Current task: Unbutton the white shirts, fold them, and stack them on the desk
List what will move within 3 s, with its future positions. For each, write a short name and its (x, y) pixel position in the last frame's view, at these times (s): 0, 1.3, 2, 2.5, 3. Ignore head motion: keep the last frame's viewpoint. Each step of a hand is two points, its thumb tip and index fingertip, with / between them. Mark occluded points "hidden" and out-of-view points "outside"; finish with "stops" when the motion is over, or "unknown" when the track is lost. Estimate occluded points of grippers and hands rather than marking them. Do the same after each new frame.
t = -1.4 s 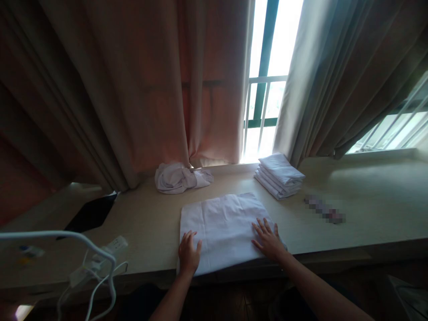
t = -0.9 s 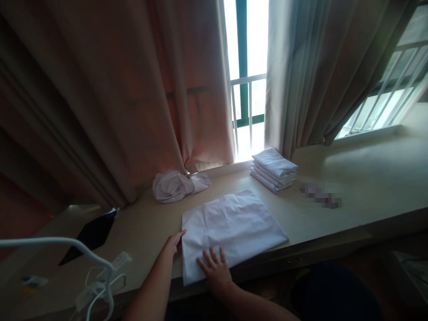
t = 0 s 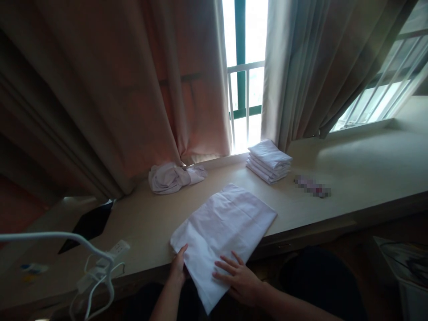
white shirt: (222, 239) (226, 232) (244, 217) (256, 210) (260, 211)
left hand: (191, 244)/(194, 246) (179, 236)/(181, 236) (228, 180)/(225, 184) unknown
right hand: (232, 291)/(214, 277) (218, 282)/(209, 264) (260, 223)/(252, 222) (282, 214)/(274, 215) (290, 216)/(289, 217)

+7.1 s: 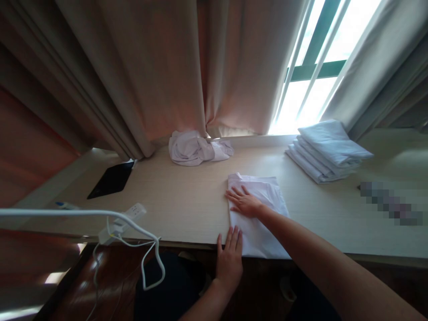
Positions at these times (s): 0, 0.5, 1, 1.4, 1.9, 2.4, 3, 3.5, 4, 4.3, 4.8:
white shirt: (258, 219) (256, 218) (256, 219) (262, 219) (271, 238) (269, 242) (265, 213) (259, 208) (265, 208) (259, 209) (255, 211)
left hand: (235, 253)/(243, 233) (243, 255)/(245, 233) (246, 263)/(245, 236) (234, 213)/(243, 206) (225, 246)/(246, 227) (237, 245)/(248, 234) (241, 211)/(238, 218) (237, 202)/(233, 206) (251, 206)/(254, 193) (249, 208)/(244, 194) (247, 210)/(242, 196)
right hand: (233, 209)/(227, 195) (230, 195)/(226, 181) (231, 195)/(227, 179) (279, 219)/(266, 208) (315, 259)/(286, 235) (301, 257)/(283, 244) (292, 213)/(285, 220) (285, 205)/(286, 199) (272, 206)/(270, 194) (263, 209)/(266, 195) (261, 211)/(265, 198)

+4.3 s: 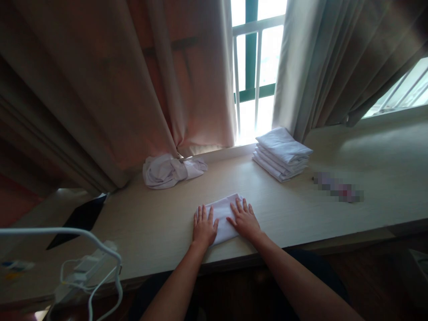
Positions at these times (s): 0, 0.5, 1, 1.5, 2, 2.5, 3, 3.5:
white shirt: (223, 218) (222, 222) (220, 224) (219, 200) (219, 188) (219, 198) (223, 239) (237, 268)
left hand: (217, 219)/(212, 207) (216, 222)/(210, 209) (214, 222)/(209, 208) (212, 198)/(211, 187) (213, 186)/(211, 177) (212, 197)/(210, 185) (214, 234)/(214, 217) (218, 257)/(223, 236)
right hand: (229, 218)/(232, 204) (227, 220)/(232, 206) (215, 220)/(217, 206) (214, 197)/(218, 186) (214, 185)/(217, 176) (213, 196)/(217, 185) (221, 232)/(225, 218) unknown

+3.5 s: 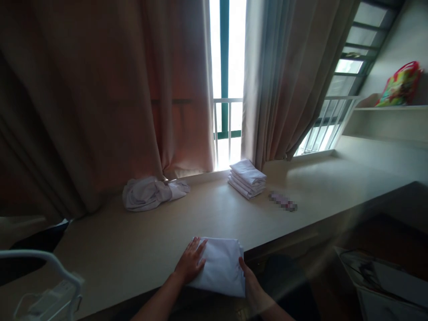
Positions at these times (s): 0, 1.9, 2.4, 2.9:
white shirt: (218, 265) (243, 153) (245, 160) (246, 166)
left hand: (203, 259)/(206, 240) (194, 248)/(199, 238) stops

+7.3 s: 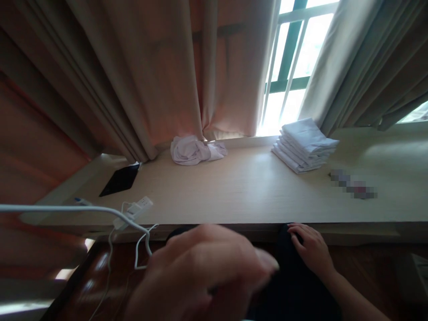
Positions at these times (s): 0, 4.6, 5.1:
white shirt: (195, 150) hidden (221, 207)

